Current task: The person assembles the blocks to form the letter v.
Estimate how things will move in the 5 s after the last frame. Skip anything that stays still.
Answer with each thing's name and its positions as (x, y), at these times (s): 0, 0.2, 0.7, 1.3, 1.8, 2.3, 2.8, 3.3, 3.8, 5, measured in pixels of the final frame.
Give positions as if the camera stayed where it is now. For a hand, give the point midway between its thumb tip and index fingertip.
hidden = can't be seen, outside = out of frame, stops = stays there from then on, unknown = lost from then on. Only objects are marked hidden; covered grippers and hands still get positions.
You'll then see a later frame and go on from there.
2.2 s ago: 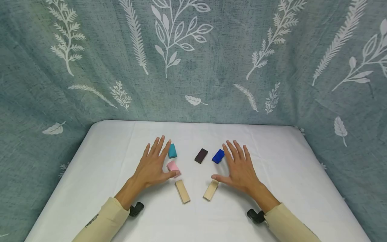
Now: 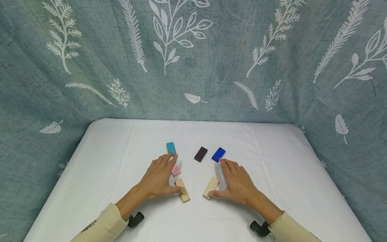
left hand: (185, 170) (186, 171) (188, 176) (188, 180) (189, 182) (190, 186) stops
right hand: (219, 173) (219, 173) (218, 175) (217, 176) (217, 177) (217, 177) (217, 179) (216, 183) (215, 185) (214, 187)

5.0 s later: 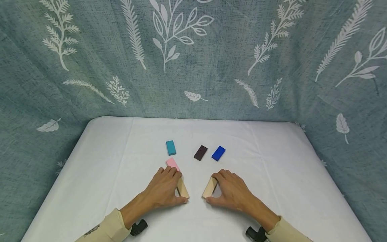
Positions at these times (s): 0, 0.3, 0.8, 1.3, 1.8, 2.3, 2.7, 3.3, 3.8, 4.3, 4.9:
light wooden block: (210, 188) (207, 190) (205, 191) stops
right hand: (214, 186) (211, 189) (209, 190) stops

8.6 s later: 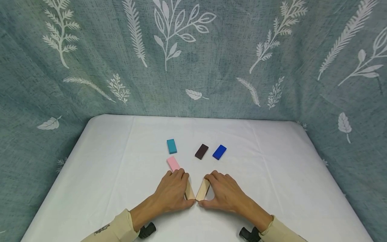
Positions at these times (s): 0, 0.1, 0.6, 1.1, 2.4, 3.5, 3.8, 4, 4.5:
left hand: (195, 187) (195, 187) (195, 187) (196, 188) (208, 197) (212, 212) stops
right hand: (207, 188) (207, 188) (207, 188) (207, 188) (214, 171) (226, 157) stops

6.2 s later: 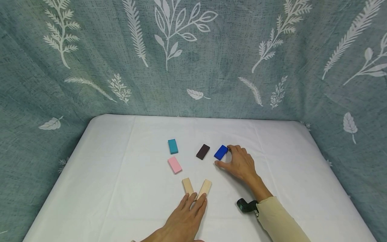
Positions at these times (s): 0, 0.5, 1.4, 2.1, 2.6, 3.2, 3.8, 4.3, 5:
dark blue block: (221, 153) (221, 152) (221, 153) (219, 156) (217, 159) (215, 164) (214, 168) (213, 171) (212, 173)
right hand: (226, 153) (225, 153) (226, 153) (224, 156) (223, 159) (220, 163) (220, 166) (219, 169) (217, 171)

